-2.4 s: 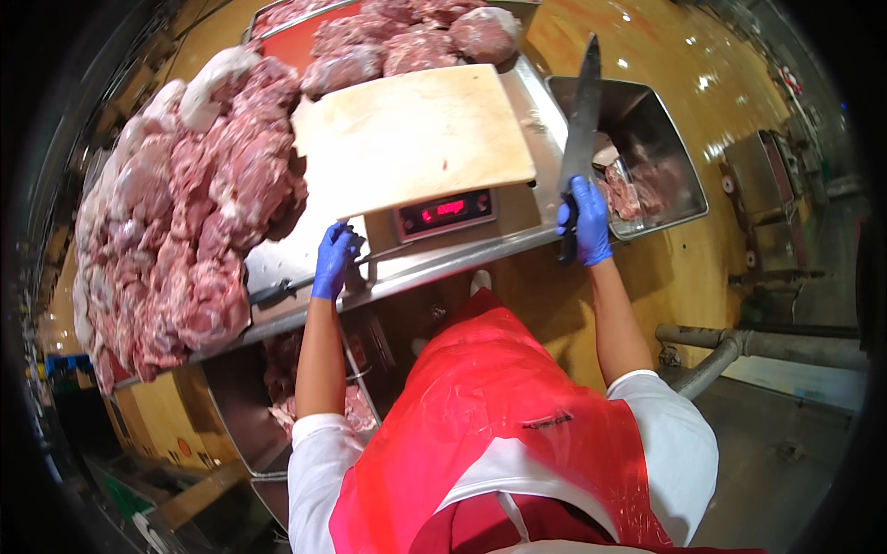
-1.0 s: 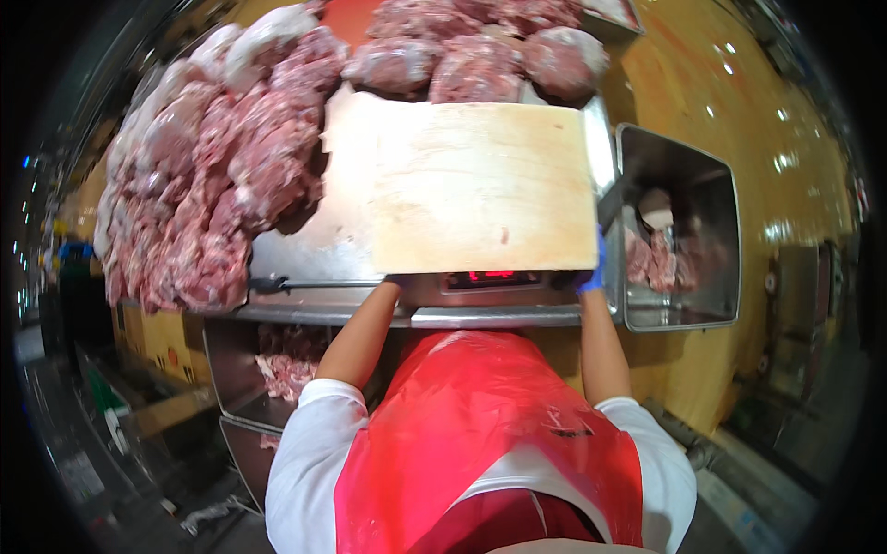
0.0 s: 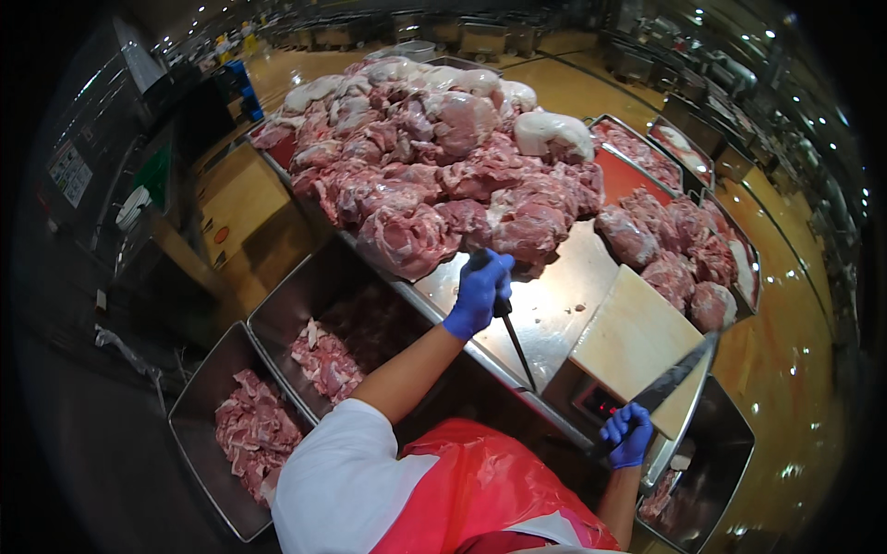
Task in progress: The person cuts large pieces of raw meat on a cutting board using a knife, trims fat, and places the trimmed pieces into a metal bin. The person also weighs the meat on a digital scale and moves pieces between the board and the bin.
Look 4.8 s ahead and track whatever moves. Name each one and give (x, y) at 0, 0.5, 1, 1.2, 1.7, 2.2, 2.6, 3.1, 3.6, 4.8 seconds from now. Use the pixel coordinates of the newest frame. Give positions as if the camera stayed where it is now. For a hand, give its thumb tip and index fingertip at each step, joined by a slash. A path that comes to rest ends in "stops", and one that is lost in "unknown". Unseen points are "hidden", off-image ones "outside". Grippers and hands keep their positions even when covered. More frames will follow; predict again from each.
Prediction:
large black-handled knife: (657, 393) (626, 536) outside outside (611, 523) (658, 477) (716, 417) (707, 374) (719, 390) (697, 409)
honing steel: (506, 321) outside outside outside (560, 426) (517, 371) (535, 379) stops
round meat piece with white fat cap: (712, 305) (712, 305) (712, 305) (712, 305) (712, 305) (712, 305) (712, 305) (684, 304) (709, 362) (661, 364)
left hand: (508, 264)/(502, 272) outside outside outside (581, 474)/(579, 466) (560, 425)/(556, 400) (687, 348)/(684, 345) (699, 272)/(692, 280) (711, 331)/(704, 341) (678, 332)/(656, 312)
right hand: (638, 406)/(629, 420) outside outside outside (602, 547)/outside (654, 483)/(637, 487) (707, 421)/(704, 422) (707, 371)/(701, 366) (713, 385)/(712, 378) (694, 403)/(689, 396)

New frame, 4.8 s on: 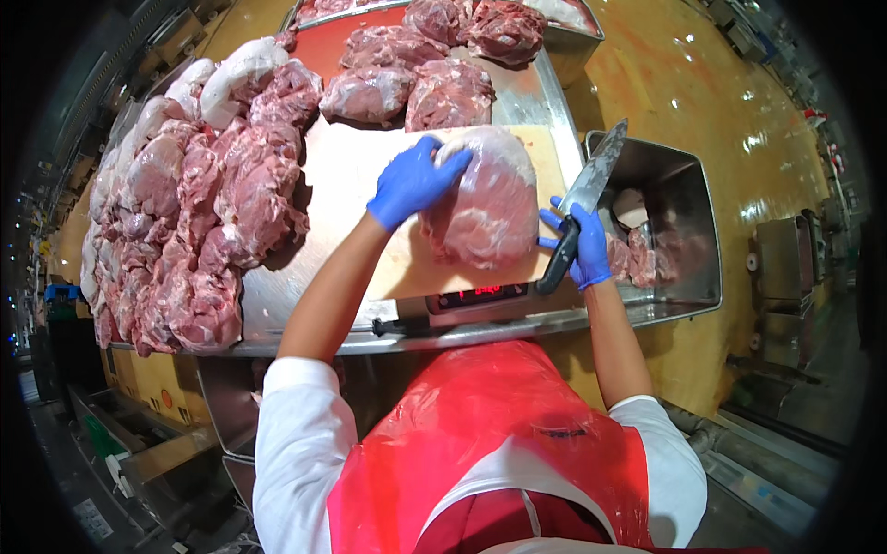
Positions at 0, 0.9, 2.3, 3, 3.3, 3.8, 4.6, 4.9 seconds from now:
large black-handled knife: (581, 205) (568, 208) (548, 150) (496, 261) (548, 278) (446, 239) (457, 259) (427, 147)
round meat piece with white fat cap: (481, 198) (486, 200) (468, 172) (491, 184) (481, 183) (458, 172) (444, 177) (466, 177)
fatty meat trimming strip: hidden hidden hidden (443, 160) (422, 150) (396, 149) (366, 185) (359, 180)
left hand: (463, 155)/(428, 148) (461, 175)/(441, 138) (472, 215)/(472, 205) (419, 171)/(415, 171) (411, 169)/(391, 147) (396, 157)/(386, 157) (351, 189)/(348, 171) (420, 169)/(410, 153)
right hand: (569, 203)/(560, 194) (562, 207)/(552, 193) (532, 189)/(536, 177) (513, 300)/(512, 250) (555, 321)/(560, 268) (465, 277)/(470, 222) (468, 314)/(480, 252) (432, 177)/(444, 130)

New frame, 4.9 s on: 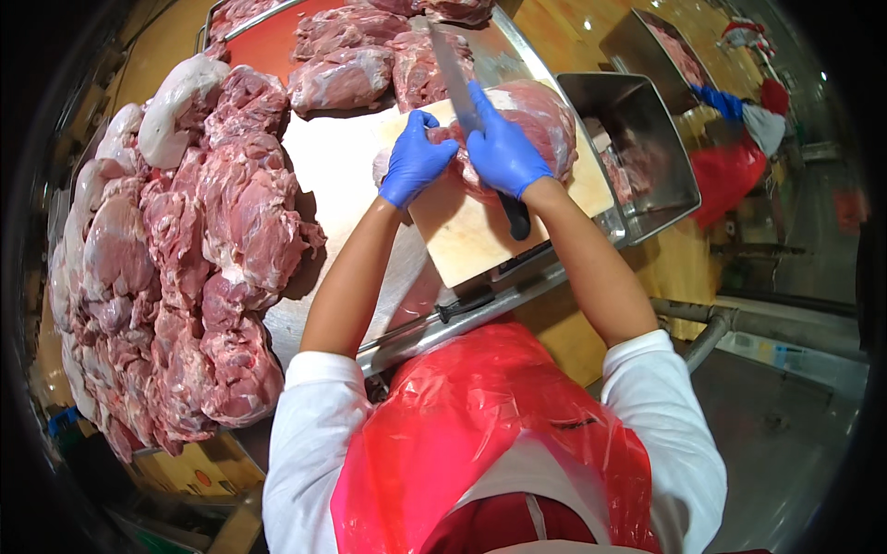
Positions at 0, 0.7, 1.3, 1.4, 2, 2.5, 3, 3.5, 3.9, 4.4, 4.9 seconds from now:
large black-handled knife: (468, 114) (522, 222) (578, 243) (586, 208) (600, 74) (569, 125) (534, 143) (627, 157) (529, 146) (585, 177) (570, 212)
fatty meat trimming strip: (383, 166) (432, 162) (289, 185) (243, 266) hidden hidden hidden hidden hidden hidden hidden
small lean meat trimmings: hidden hidden hidden hidden hidden hidden hidden hidden (479, 167) (439, 189) (433, 195)
left hand: (451, 139)/(430, 125) (400, 139)/(386, 130) (268, 215)/(254, 201) (226, 294)/(207, 277) (378, 338)/(348, 337) (477, 98)/(466, 84) (523, 177)/(525, 171) (526, 177)/(515, 165) (484, 170)/(473, 169) (428, 183)/(422, 182) (416, 190)/(409, 186)
right hand: (484, 142)/(480, 94) (567, 284)/(544, 224) (614, 268)/(604, 229) (606, 239)/(602, 201) (589, 66)/(575, 64) (570, 134)/(565, 136) (565, 175)/(552, 132) (641, 192)/(635, 155) (558, 184)/(548, 139) (615, 209)/(600, 169) (599, 230)/(576, 196)

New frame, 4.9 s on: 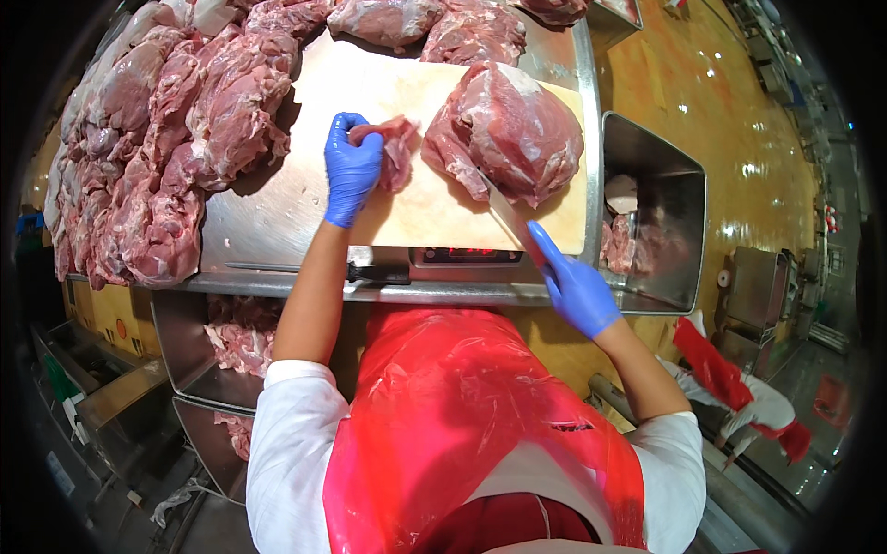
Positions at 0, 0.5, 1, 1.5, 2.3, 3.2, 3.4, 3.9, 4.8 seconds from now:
large black-handled knife: (524, 235) (538, 181) (506, 236) (448, 122) (625, 161) (575, 170) (581, 183) (650, 317) (577, 211)
round meat piece with white fat cap: (504, 136) (504, 129) (511, 135) (513, 133) (513, 133) (510, 138) (562, 180) (692, 255) hidden
small lean meat trimmings: (389, 148) (430, 147) (428, 163) (421, 145) (168, 312) hidden hidden hidden hidden
left hand: (375, 136)/(370, 129) (446, 161)/(424, 145) (400, 143)/(393, 139) (431, 180)/(431, 158) (179, 314)/(169, 310) (469, 112)/(460, 88) (506, 145)/(503, 130) (639, 250)/(641, 216) (396, 27)/outside
right hand: (548, 272)/(537, 222) (553, 236)/(563, 182) (555, 312)/(531, 250) (462, 178)/(470, 116) (623, 186)/(617, 172) (560, 162)/(554, 157) (574, 198)/(568, 186) (659, 306)/(656, 303) (567, 224)/(561, 224)

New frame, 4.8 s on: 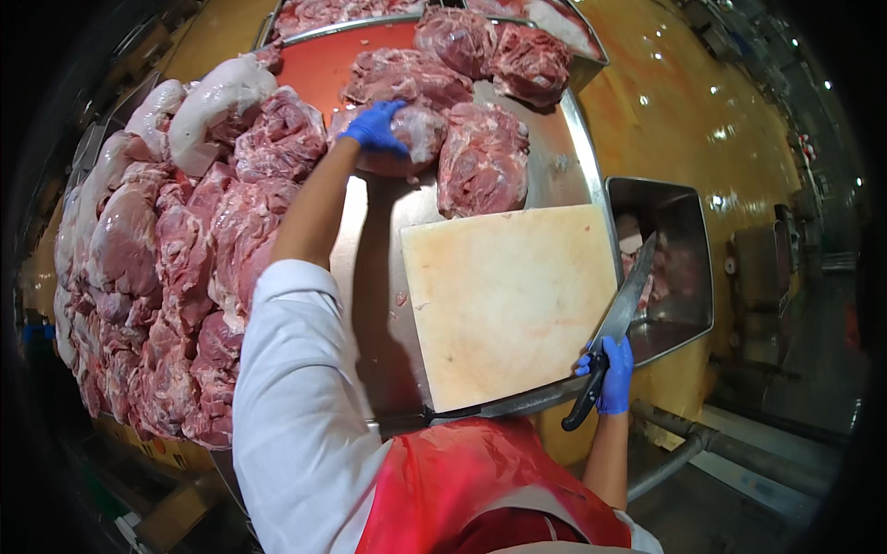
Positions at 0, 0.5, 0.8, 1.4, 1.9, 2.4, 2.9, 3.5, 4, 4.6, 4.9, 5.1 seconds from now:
large black-handled knife: (614, 327) (564, 281) (570, 297) (443, 366) (382, 386) (335, 369) (366, 380) (578, 267) (553, 259) (621, 228) (649, 230) (643, 259)
oval lean meat piece: (391, 138) (390, 183) (390, 189) (370, 344) (334, 371) (310, 377) (329, 400) (546, 330) (543, 329) (555, 294) stops
left hand: (411, 152)/(410, 104) (365, 232)/(361, 226) (408, 173)/(408, 138) (377, 315)/(370, 282) (319, 335)/(307, 316) (286, 357)/(302, 357) (298, 389)/(310, 370) (502, 304)/(465, 265) (537, 325)/(492, 292) (467, 282)/(450, 248) (418, 355)/(399, 334) (445, 366)/(431, 349)
right hand: (607, 342)/(602, 341) (563, 295)/(558, 297) (565, 317)/(559, 315) (450, 391)/(442, 382) (381, 403)/(378, 391) (334, 388)/(325, 367) (372, 414)/(361, 397) (580, 291)/(565, 282) (564, 268)/(543, 253) (617, 234)/(608, 211) (648, 231)/(637, 222) (642, 262)/(632, 249)

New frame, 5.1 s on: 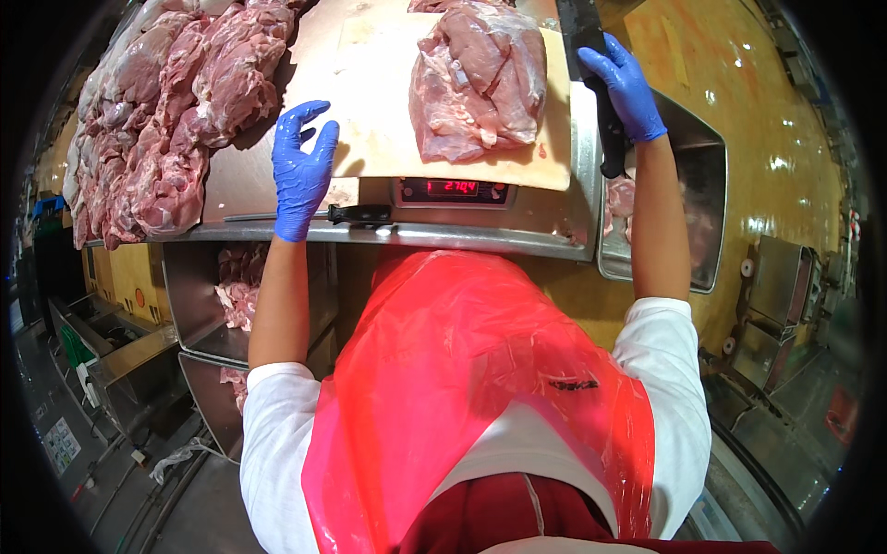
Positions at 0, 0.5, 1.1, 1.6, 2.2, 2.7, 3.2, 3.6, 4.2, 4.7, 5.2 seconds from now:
large black-handled knife: (589, 55) (551, 41) (371, 164) (251, 290) (353, 58) (314, 76) (316, 64) (243, 66) outside (463, 34) (586, 148)
oval lean meat piece: (478, 83) (490, 75) (336, 236) (236, 421) (236, 421) hidden hidden hidden hidden hidden hidden
large flat meat slab: (241, 76) (241, 76) (241, 76) (241, 76) (256, 57) (298, 69) (336, 98) (269, 114) (368, 25) (442, 85) (459, 96)
left hand: (332, 125)/(322, 106) (465, 68)/(452, 41) (329, 260)/(288, 210) (272, 358)/(266, 358) (278, 70)/(255, 48) (291, 146)/(289, 135) (283, 88)/(306, 78) (233, 109)/(259, 102) (273, 27)/(276, 23) (288, 55)/(291, 45) (359, 46)/(351, 31)
right hand: (584, 54)/(576, 46) (545, 48)/(534, 41) (372, 186)/(355, 159) (260, 299)/(262, 292) (348, 66)/(344, 72) (304, 74)/(312, 76) (303, 67)/(315, 64) (242, 83)/(255, 77) outside (450, 76)/(452, 64) (582, 145)/(576, 138)

